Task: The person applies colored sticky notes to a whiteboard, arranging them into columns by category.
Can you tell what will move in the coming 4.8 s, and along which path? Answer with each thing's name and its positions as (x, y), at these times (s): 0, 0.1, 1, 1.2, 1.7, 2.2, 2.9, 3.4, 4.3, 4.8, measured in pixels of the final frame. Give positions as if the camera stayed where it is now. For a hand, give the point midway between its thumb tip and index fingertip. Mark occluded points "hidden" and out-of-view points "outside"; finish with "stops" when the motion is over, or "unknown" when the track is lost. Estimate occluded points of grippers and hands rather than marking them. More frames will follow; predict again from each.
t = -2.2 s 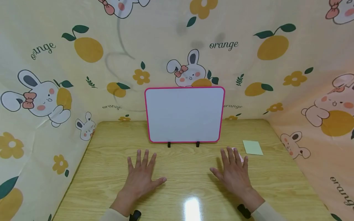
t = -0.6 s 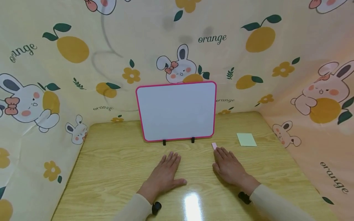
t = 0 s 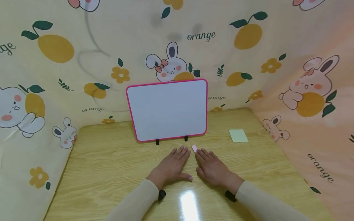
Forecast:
narrow pink sticky note pad: (195, 149) (193, 151) (165, 160) (163, 161) (162, 166) stops
right hand: (200, 160) (197, 161) (170, 171) (170, 172) (169, 173) (171, 170) stops

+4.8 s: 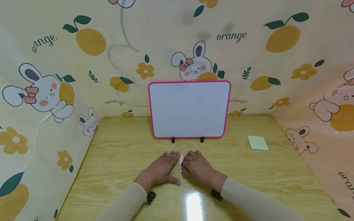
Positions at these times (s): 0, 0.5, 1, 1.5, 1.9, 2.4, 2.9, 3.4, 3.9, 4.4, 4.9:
pink sticky note strip: hidden (182, 160) (181, 160) (181, 159) (182, 159) (181, 159) (180, 159) (181, 158) (183, 155) (184, 152) (185, 137)
right hand: (185, 168) (186, 167) (186, 163) (187, 160) (187, 160) (187, 159) (186, 159) (187, 153) (189, 148) (190, 145) (190, 137)

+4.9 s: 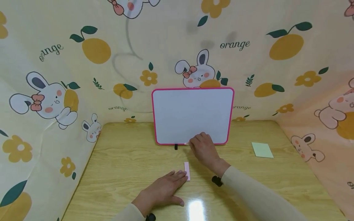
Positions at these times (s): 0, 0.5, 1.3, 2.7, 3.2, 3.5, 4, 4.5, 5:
pink sticky note strip: (188, 144) (182, 114) (177, 109) (176, 110) stops
right hand: (193, 143) (188, 117) (182, 110) (181, 115) (180, 118) (181, 119) (181, 123) (181, 126) (181, 127)

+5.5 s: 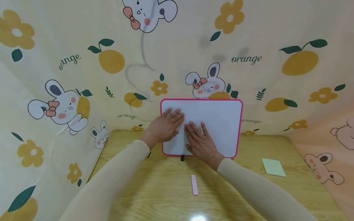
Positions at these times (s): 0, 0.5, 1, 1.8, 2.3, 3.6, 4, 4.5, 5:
left hand: (185, 125) (184, 125) (184, 126) (187, 125) (184, 131) (193, 185) (197, 186) (197, 189) (196, 190)

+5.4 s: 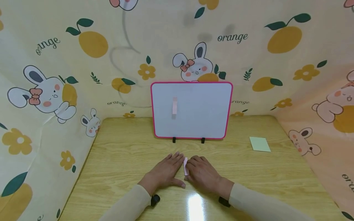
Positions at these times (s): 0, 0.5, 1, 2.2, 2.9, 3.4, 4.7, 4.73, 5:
right hand: (189, 174) (189, 171) (190, 169) (190, 171) (191, 165) (190, 165) (192, 158) (192, 158) (193, 155)

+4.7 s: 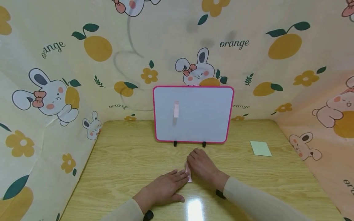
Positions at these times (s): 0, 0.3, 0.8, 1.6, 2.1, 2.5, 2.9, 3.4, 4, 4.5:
pink sticky note strip: (188, 168) (187, 166) (188, 162) (180, 129) (176, 123) stops
right hand: (194, 161) (195, 159) (195, 155) (185, 130) (181, 124) stops

